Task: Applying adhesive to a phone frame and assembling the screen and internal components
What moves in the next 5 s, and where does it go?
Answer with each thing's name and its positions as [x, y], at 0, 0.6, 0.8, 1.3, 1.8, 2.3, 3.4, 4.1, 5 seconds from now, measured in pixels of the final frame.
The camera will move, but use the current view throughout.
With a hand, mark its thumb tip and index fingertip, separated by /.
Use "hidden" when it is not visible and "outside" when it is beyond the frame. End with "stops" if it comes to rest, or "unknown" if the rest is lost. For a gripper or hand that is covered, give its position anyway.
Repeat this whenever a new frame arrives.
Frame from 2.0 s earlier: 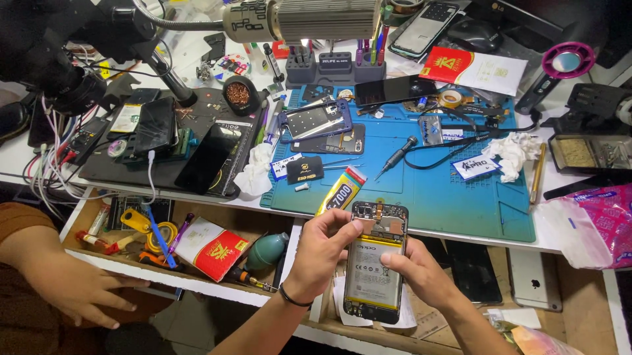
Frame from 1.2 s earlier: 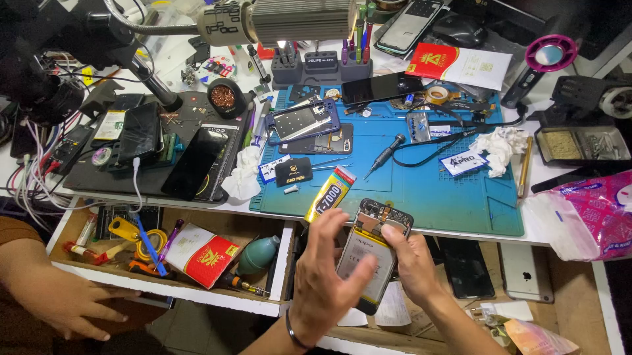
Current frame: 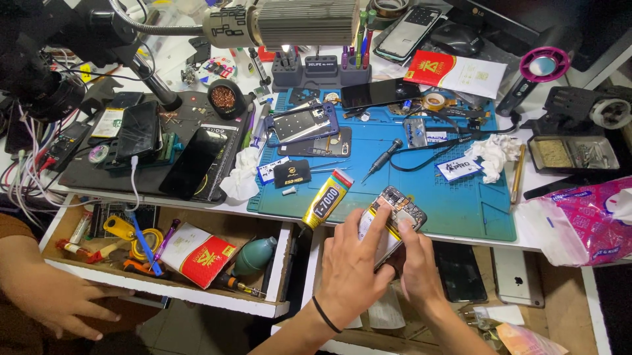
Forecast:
opened black smartphone: [385, 235] [365, 260] [369, 274] [386, 274] [428, 292] [430, 290] [390, 251] [400, 259] [396, 267]
left hand: [389, 268]/[387, 207] [357, 292]/[380, 230] [354, 297]/[392, 250] [390, 302]/[404, 237] [422, 334]/[435, 257] [424, 333]/[430, 262] [379, 272]/[391, 249] [399, 290]/[402, 258] [357, 250]/[360, 246]
right hand: [401, 221]/[376, 220] [400, 233]/[380, 211] [401, 247]/[371, 220] [404, 251]/[392, 242] [429, 260]/[420, 248] [443, 269]/[444, 271] [406, 226]/[392, 225] [409, 226]/[406, 239] [400, 232]/[395, 233]

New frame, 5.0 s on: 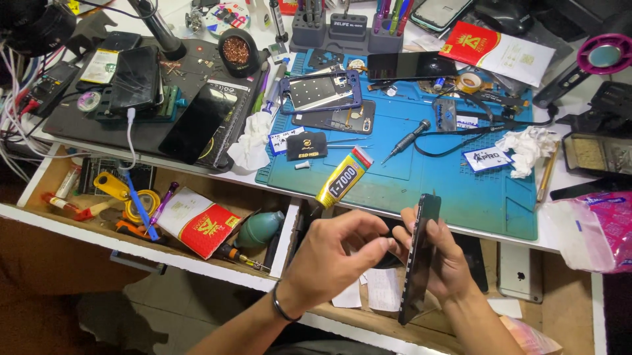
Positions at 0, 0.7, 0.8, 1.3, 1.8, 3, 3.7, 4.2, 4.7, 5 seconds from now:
opened black smartphone: [419, 259] [421, 265] [420, 265] [420, 265] [423, 268] [420, 265] [415, 266] [413, 267] stops
left hand: [385, 240]/[388, 236] [414, 245]/[413, 246] [413, 245]/[413, 244] [413, 245]/[413, 244] [418, 248]/[417, 251] [406, 250]/[406, 246] [403, 249]/[409, 233] [403, 249]/[405, 244] [408, 247]/[400, 243] [400, 238]/[399, 243]
right hand: [428, 223]/[420, 223] [431, 227]/[419, 236] [429, 227]/[418, 239] [430, 228]/[417, 235] [437, 227]/[425, 228] [432, 231]/[424, 224] [431, 232]/[421, 226] [429, 233]/[419, 227] stops

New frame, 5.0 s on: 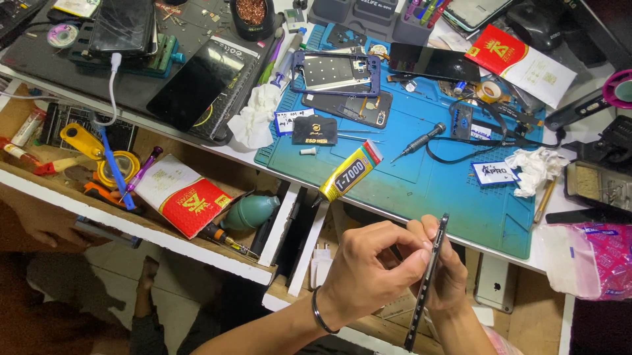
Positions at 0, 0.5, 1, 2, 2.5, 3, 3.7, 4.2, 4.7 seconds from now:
opened black smartphone: [427, 282] [427, 281] [429, 280] [440, 280] [429, 279] stops
yellow T-7000 glue tube: [350, 173] [350, 173] [350, 173] [322, 149] [361, 246] [378, 254] [379, 258] stops
left hand: [425, 250]/[421, 255] [421, 250]/[422, 254] [386, 232]/[390, 232] [347, 170]/[353, 168] [401, 252]/[398, 235] [421, 259]/[424, 241] stops
right hand: [443, 244]/[433, 241] [444, 245]/[433, 238] [447, 243]/[434, 237] [458, 243]/[444, 236] [447, 242]/[434, 236] stops

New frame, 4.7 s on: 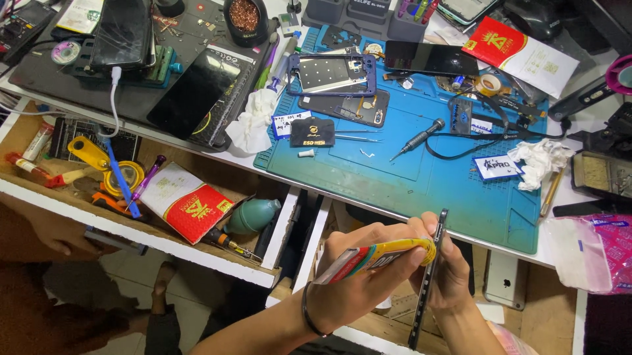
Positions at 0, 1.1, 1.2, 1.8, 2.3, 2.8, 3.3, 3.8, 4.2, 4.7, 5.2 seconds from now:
opened black smartphone: [428, 279] [428, 279] [429, 279] [429, 279] [432, 277] [431, 277] [432, 277] [433, 277] [434, 278] [429, 287] [441, 284]
yellow T-7000 glue tube: [376, 257] [377, 262] [377, 263] [377, 264] [378, 270] [378, 273] [377, 275] [373, 268] [350, 228] [373, 195] [195, 145]
left hand: [415, 254]/[419, 241] [416, 256]/[422, 243] [416, 258]/[422, 244] [415, 259]/[422, 244] [417, 265]/[423, 247] [416, 267]/[421, 253] [415, 267]/[420, 255] [412, 266]/[418, 253] [383, 237]/[386, 225] [363, 188]/[391, 194] [179, 135]/[204, 148]
right hand: [444, 239]/[433, 235] [443, 241]/[433, 235] [444, 241]/[434, 235] [444, 241]/[433, 235] [447, 240]/[435, 234] [448, 239]/[436, 233] [448, 238]/[436, 233] [449, 238]/[438, 231] [451, 240]/[436, 232] [445, 242]/[412, 217] [456, 245]/[442, 239]

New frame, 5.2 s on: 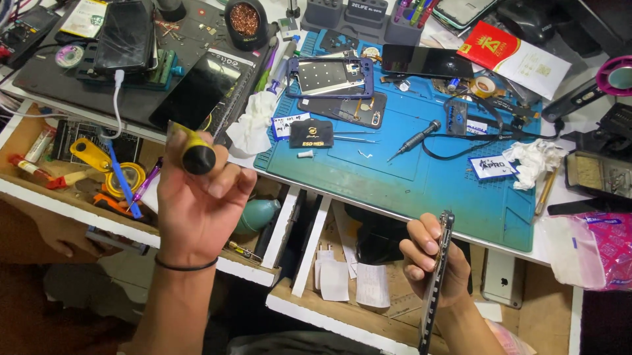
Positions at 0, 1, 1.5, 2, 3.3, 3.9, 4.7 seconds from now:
opened black smartphone: [436, 283] [442, 288] [421, 272] [423, 273] [424, 261] stops
yellow T-7000 glue tube: [193, 147] [253, 181] [311, 201] [371, 236] [383, 233] stops
small white glue cap: [305, 154] [305, 154] [305, 154] [305, 154] [304, 152] [336, 260] [356, 258]
left hand: [177, 138]/[202, 150] [266, 182]/[278, 184] [324, 212]/[323, 202] [384, 222]/[398, 213] [307, 156]/[296, 152] [334, 263]/[336, 256] [351, 264]/[353, 257]
right hand: [449, 244]/[437, 238] [459, 256]/[441, 246] [436, 236]/[426, 235] [439, 237]/[429, 234] [442, 230]/[434, 225] stops

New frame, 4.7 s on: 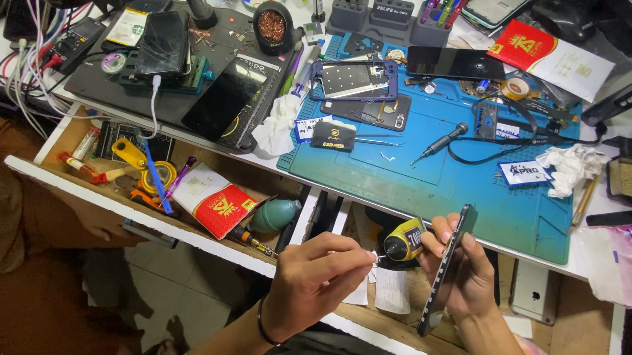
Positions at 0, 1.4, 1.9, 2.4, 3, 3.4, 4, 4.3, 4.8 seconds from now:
small white glue cap: [374, 256] [375, 256] [376, 258] [372, 255] [360, 248] [358, 252] [378, 239] [384, 242] [388, 236]
left hand: [370, 263]/[372, 256] [369, 262]/[373, 255] [370, 262]/[374, 257] [367, 262]/[369, 255] [358, 254]/[357, 250] [355, 254]/[353, 259] [370, 262]/[371, 241] [379, 245]/[365, 248] [381, 246]/[377, 229]
right hand: [466, 238]/[458, 235] [464, 238]/[457, 237] [464, 239]/[457, 237] [465, 239]/[459, 239] [465, 239]/[455, 235] [462, 241]/[455, 241] [450, 247]/[435, 251] [457, 244]/[440, 241] [455, 237]/[444, 217]

